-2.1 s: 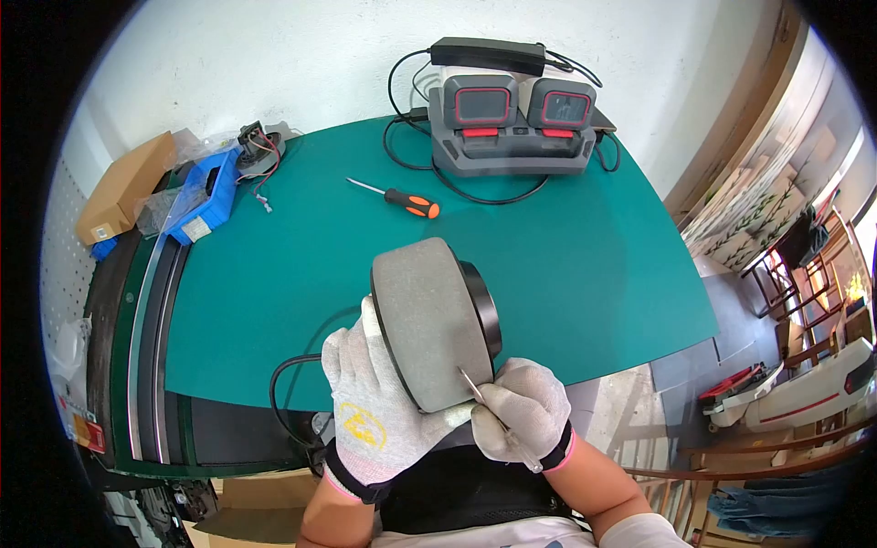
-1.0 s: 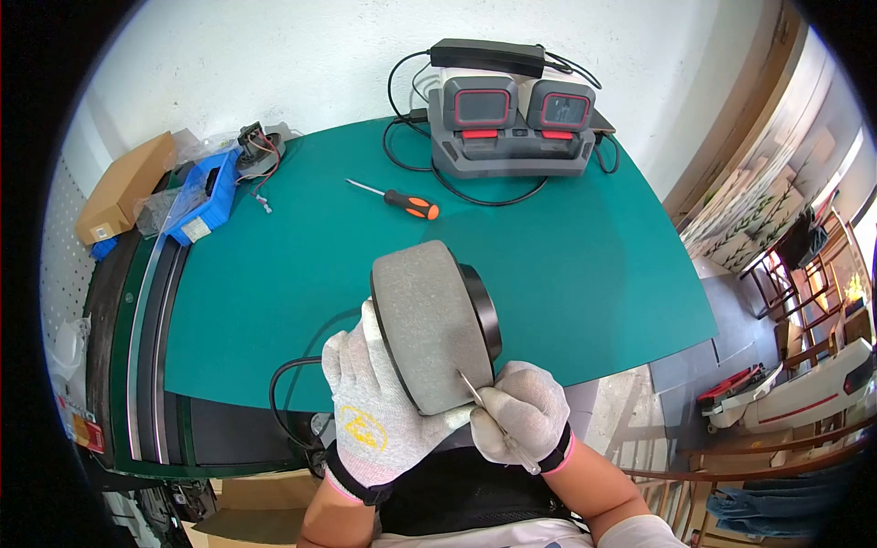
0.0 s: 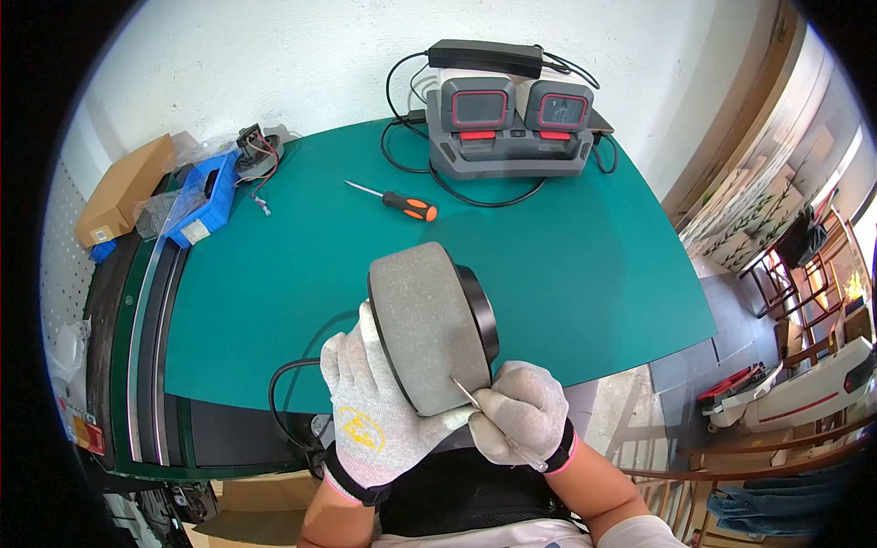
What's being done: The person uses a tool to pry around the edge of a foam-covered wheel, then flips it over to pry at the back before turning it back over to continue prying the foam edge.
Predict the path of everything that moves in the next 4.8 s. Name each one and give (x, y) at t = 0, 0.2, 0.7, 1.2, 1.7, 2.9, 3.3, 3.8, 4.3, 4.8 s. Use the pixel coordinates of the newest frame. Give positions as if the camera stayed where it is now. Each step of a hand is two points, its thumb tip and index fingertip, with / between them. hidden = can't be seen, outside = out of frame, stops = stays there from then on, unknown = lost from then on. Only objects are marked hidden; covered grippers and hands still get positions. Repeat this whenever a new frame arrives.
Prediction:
small clear-handled screwdriver: (496, 423) (502, 423) (499, 421) (497, 422) (505, 420) (494, 421) (487, 422) (494, 427) (522, 418) (497, 431)
right hand: (468, 410)/(471, 397) (472, 406)/(474, 397) (477, 404)/(472, 398) (470, 405)/(472, 395) (480, 402)/(477, 398) (481, 402)/(473, 399) (474, 402)/(469, 398) (478, 403)/(478, 402) (497, 390)/(497, 382) (469, 412)/(476, 411)

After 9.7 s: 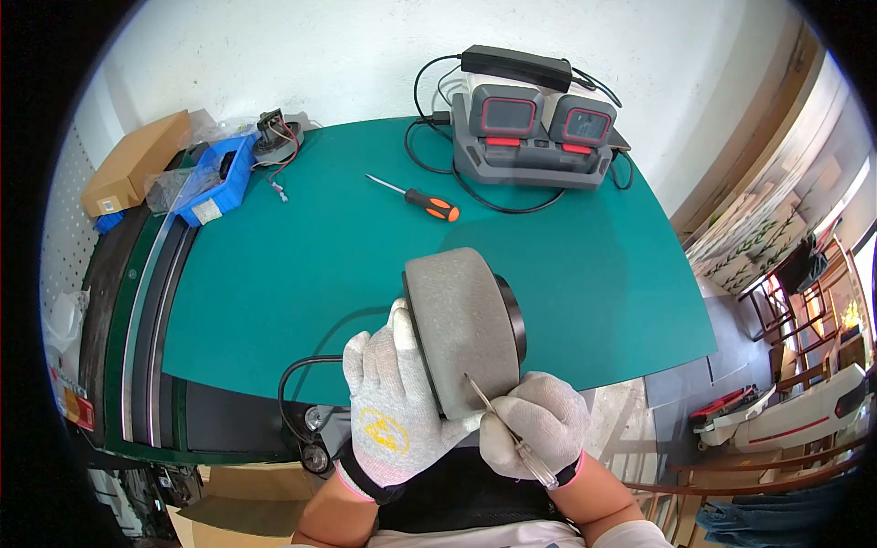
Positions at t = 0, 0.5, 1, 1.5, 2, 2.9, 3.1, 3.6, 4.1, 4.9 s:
left hand: (494, 408)/(395, 308) (495, 409)/(395, 307) (494, 410)/(397, 308) (495, 412)/(397, 311) (495, 410)/(397, 310) (492, 410)/(395, 311) (491, 409)/(396, 309) (494, 411)/(394, 310) (494, 409)/(396, 308) (467, 402)/(400, 309)

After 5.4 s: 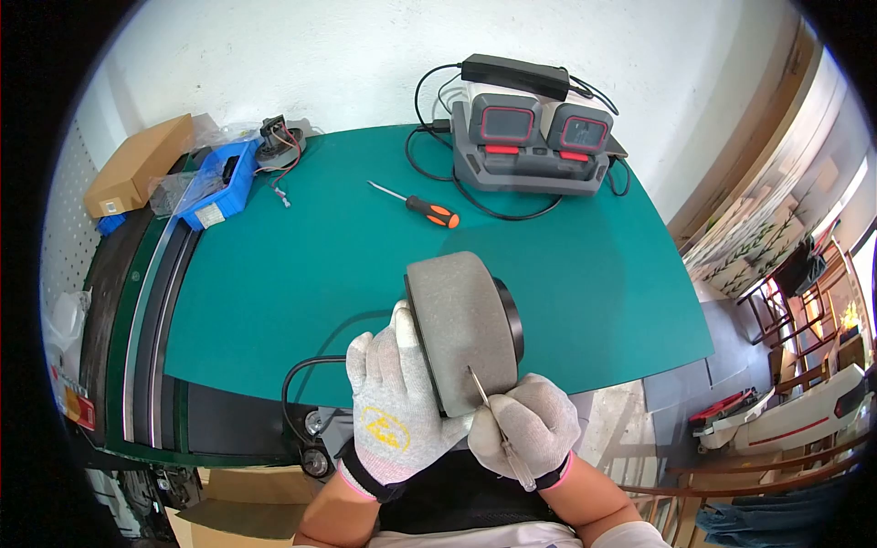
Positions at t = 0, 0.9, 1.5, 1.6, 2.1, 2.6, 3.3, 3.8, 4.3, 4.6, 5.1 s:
small clear-handled screwdriver: (500, 429) (501, 435) (498, 434) (500, 434) (511, 430) (508, 426) (515, 428) (511, 427) (508, 413) (513, 417) (513, 418)
left hand: (477, 397)/(404, 310) (484, 407)/(398, 313) (485, 406)/(396, 311) (487, 408)/(396, 313) stops
right hand: (480, 406)/(495, 415) (479, 415)/(485, 413) (474, 414)/(479, 412) (476, 414)/(482, 412) (485, 413)/(490, 413) (481, 410)/(487, 413) (482, 414)/(490, 413) (484, 411)/(490, 410) (479, 401)/(484, 401) (483, 407)/(490, 408) (482, 406)/(488, 409)

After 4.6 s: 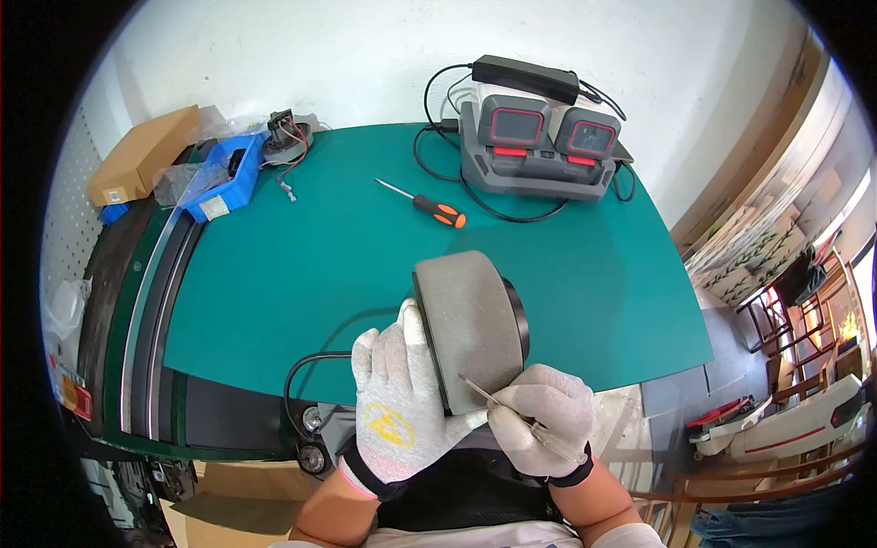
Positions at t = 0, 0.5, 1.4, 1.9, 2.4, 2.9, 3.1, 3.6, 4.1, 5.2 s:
small clear-handled screwdriver: (519, 416) (519, 417) (519, 420) (513, 414) (519, 405) (525, 417) (521, 419) (506, 424) (503, 425) (533, 432)
left hand: (498, 409)/(406, 307) (496, 409)/(406, 309) (495, 408)/(406, 310) (491, 402)/(409, 308) (496, 411)/(409, 307) (454, 356)/(424, 301) (439, 351)/(417, 305) (424, 352)/(414, 317) (424, 359)/(414, 322) (465, 414)/(422, 328)
right hand: (490, 406)/(497, 407) (489, 405)/(495, 408) (489, 406)/(496, 407) (484, 394)/(487, 393) (489, 393)/(492, 386) (490, 405)/(498, 396) (483, 407)/(492, 397) (480, 408)/(483, 400) (481, 410)/(481, 404) (497, 419)/(499, 412)

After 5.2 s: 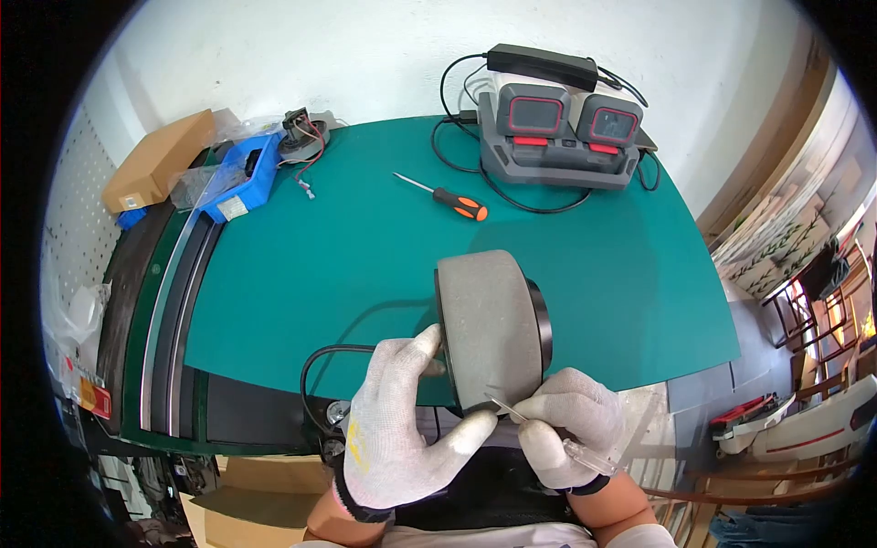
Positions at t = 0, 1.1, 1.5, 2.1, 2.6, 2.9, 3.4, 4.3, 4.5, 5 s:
small clear-handled screwdriver: (552, 436) (541, 433) (555, 437) (568, 427) (568, 422) (568, 420) (570, 421) (566, 419) (569, 423) (564, 429)
left hand: (483, 415)/(437, 328) (490, 415)/(437, 331) (488, 418)/(438, 333) (539, 424)/(467, 318) (548, 417)/(457, 314) (546, 416)/(460, 315) (546, 417)/(466, 318) (544, 413)/(465, 315) (547, 416)/(465, 318) (540, 431)/(459, 317)
right hand: (516, 421)/(517, 415) (506, 418)/(511, 416) (523, 423)/(525, 418) (543, 415)/(539, 405) (542, 412)/(538, 403) (540, 410)/(536, 401) (542, 414)/(539, 404) (535, 410)/(535, 403) (538, 414)/(536, 406) (530, 420)/(530, 410)

